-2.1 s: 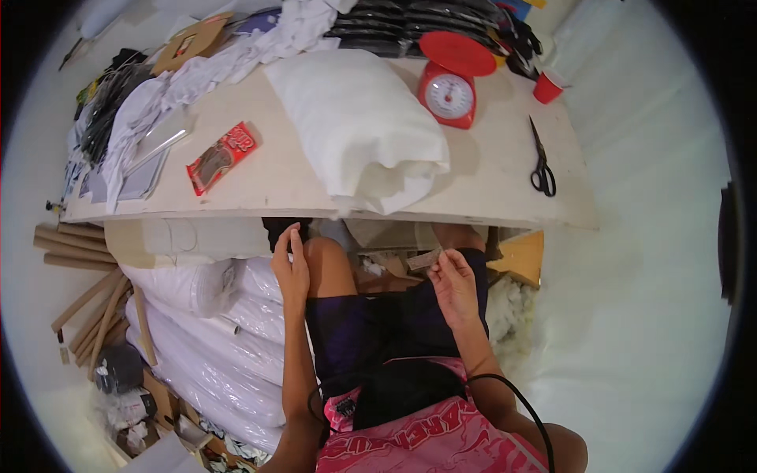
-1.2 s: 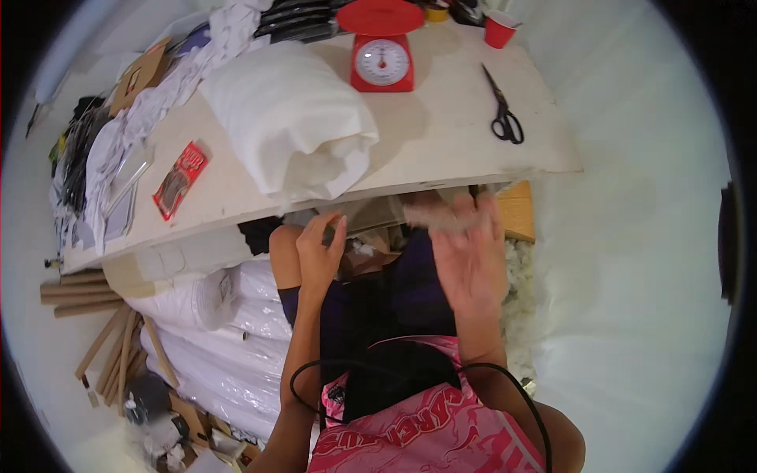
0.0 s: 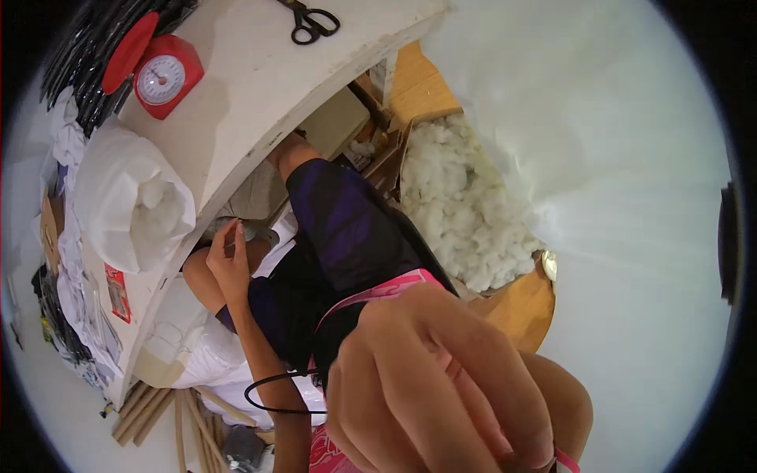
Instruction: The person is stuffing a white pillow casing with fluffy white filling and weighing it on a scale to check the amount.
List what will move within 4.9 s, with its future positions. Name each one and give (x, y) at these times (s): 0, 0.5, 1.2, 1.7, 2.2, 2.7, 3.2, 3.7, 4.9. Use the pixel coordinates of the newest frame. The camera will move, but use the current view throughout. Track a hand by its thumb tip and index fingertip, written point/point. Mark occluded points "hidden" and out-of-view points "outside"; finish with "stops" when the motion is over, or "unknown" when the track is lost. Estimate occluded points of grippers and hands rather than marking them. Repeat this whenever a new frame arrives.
clump of white filling: hidden hidden hidden (521, 215) (313, 467) (258, 450) (255, 436) outside (265, 471)
left hand: (238, 230)/(234, 223) (272, 236)/(270, 240) (276, 270)/(272, 265) (324, 314)/(316, 290) outside/(263, 448) (218, 448)/(234, 433) (218, 456)/(210, 432) (268, 464)/(245, 454) outside
right hand: (521, 423)/(503, 446) (472, 217)/(476, 213) (507, 224)/(511, 212) (545, 227)/(541, 210) (305, 466)/(286, 452) (266, 458)/(243, 448) (279, 430)/(252, 397) outside (291, 444)/(280, 419)

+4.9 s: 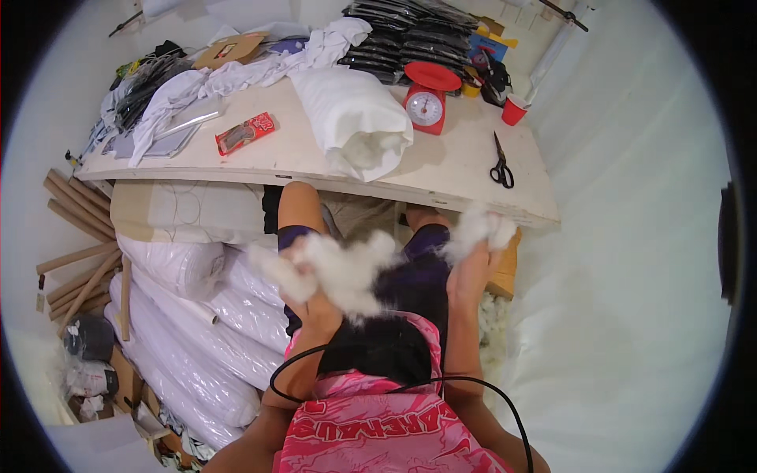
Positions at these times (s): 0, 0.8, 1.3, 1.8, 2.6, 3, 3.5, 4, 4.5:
clump of white filling: (337, 272) (445, 263) (422, 234) (432, 271) (420, 225) (414, 248) (393, 175) (377, 136) (378, 125)
left hand: (331, 274)/(324, 255) (419, 308)/(429, 298) (410, 253)/(402, 210) (417, 284)/(422, 253) (404, 241)/(410, 209) (397, 246)/(403, 234) (386, 183)/(382, 170) (385, 155)/(374, 136) (378, 137)/(371, 121)
right hand: (470, 233)/(479, 220) (457, 252)/(469, 235) (413, 282)/(431, 235) (441, 279)/(441, 271) (416, 244)/(453, 201) (480, 223)/(485, 212) (416, 183)/(425, 158) (384, 149)/(392, 132) (400, 135)/(401, 129)

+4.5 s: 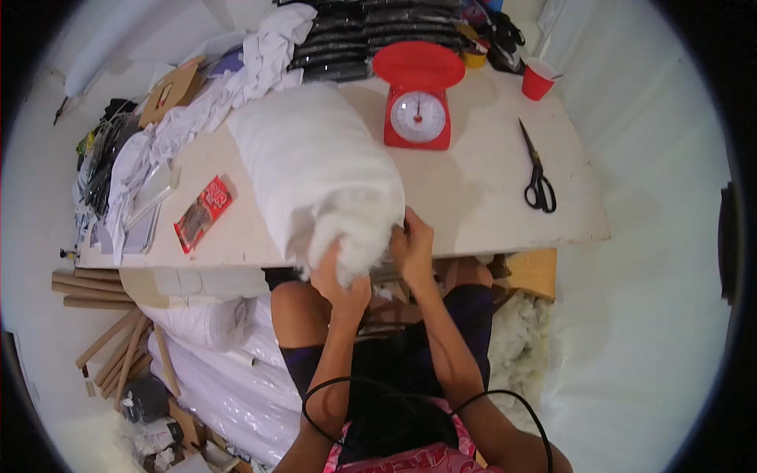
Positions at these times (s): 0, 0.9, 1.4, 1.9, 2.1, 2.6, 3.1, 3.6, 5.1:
white pillow casing: (319, 168) (311, 164) (297, 174) (240, 102) (270, 63) outside (409, 14) (424, 36) (380, 75)
left hand: (358, 256)/(339, 234) (355, 249)/(351, 230) (352, 257)/(355, 234) (228, 309)/(263, 282) (222, 223)/(269, 196) (164, 115)/(205, 72) (277, 53)/(275, 40) (261, 57)/(278, 44) (343, 146)/(347, 139)
right hand: (397, 224)/(398, 207) (388, 241)/(379, 224) (365, 271)/(348, 260) (358, 83)/(304, 60) outside unknown

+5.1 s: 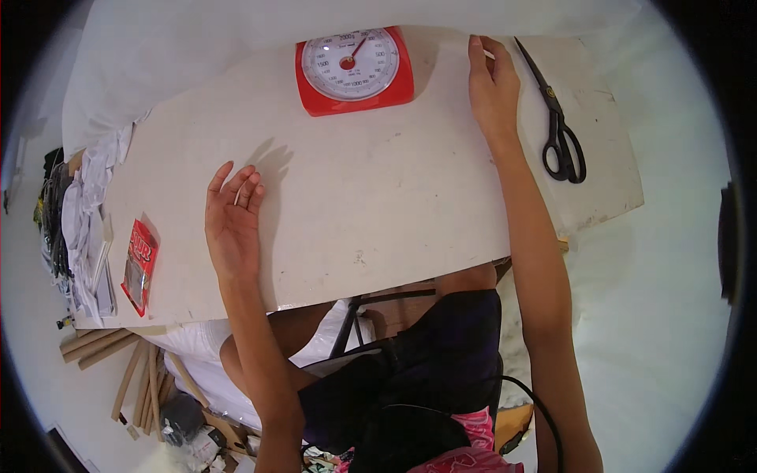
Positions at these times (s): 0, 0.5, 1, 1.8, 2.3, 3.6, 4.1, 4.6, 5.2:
white pillow casing: (248, 30) outside (210, 108) (238, 197) stops
clump of white filling: hidden hidden hidden hidden hidden (521, 384) (505, 292) (500, 295) (490, 319)
left hand: (219, 189)/(230, 164) (66, 177)/(96, 127) (73, 295)/(86, 242) (543, 378)/(549, 354) (551, 349)/(549, 327) (525, 397)/(515, 372) (503, 298)/(499, 267) (484, 273)/(500, 265) (476, 298)/(487, 285)
right hand: (474, 39)/(478, 36) outside (352, 446)/(471, 285) (567, 326)/(565, 320) (530, 302)/(550, 281) (520, 430)/(545, 411) (535, 277)/(531, 272) (447, 251)/(450, 244) (466, 243)/(473, 236)

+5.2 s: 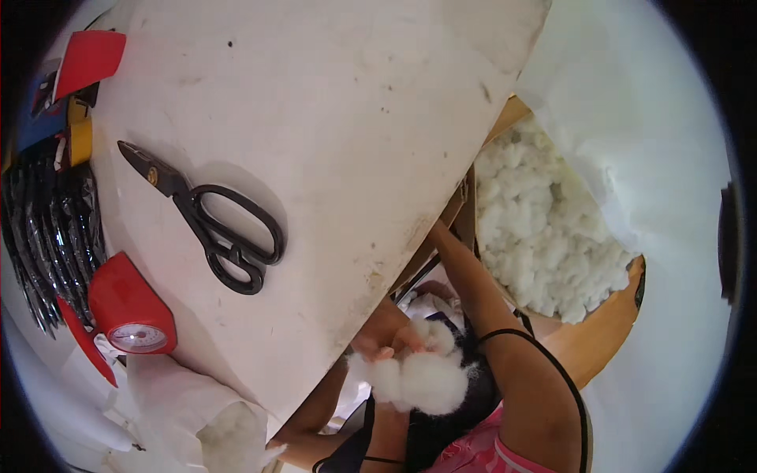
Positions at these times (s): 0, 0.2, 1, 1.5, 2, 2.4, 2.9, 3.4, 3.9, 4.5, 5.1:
clump of white filling: (416, 372) (416, 371) outside outside outside outside outside outside outside outside outside
small tuft of white filling: hidden (407, 237) outside hidden hidden hidden hidden hidden hidden hidden hidden
left hand: (398, 348)/(386, 347) (400, 379)/(374, 358) outside outside outside outside outside outside outside outside outside
right hand: (405, 215)/(410, 197) (408, 228)/(410, 222) outside outside outside outside outside outside outside outside outside

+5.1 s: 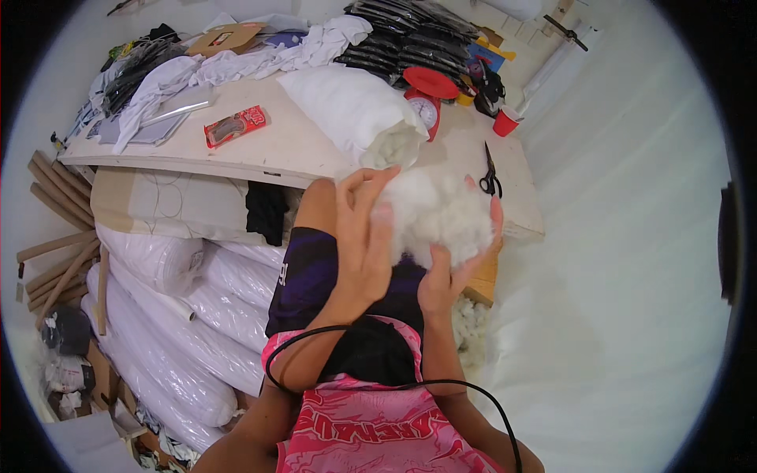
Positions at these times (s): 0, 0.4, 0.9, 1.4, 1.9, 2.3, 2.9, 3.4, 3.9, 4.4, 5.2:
clump of white filling: (435, 216) (414, 222) (375, 207) (413, 217) (394, 200) (333, 207) (423, 221) (438, 182) (386, 161) (383, 129) hidden
left hand: (393, 217)/(389, 173) (405, 236)/(413, 190) (363, 219)/(360, 179) (404, 233)/(396, 201) (414, 234)/(375, 173) (346, 219)/(334, 199) (412, 245)/(396, 190) (442, 190)/(424, 159) (386, 163)/(375, 150) (386, 148)/(383, 121) (382, 137)/(378, 126)
right hand: (438, 240)/(496, 196) (417, 240)/(471, 205) (510, 230)/(520, 202) (459, 204)/(462, 194) (445, 197)/(442, 182) (492, 202)/(496, 201) (434, 235)/(444, 206) (445, 196)/(448, 184) (428, 134)/(426, 131) (411, 136)/(407, 131) (397, 146)/(393, 136)

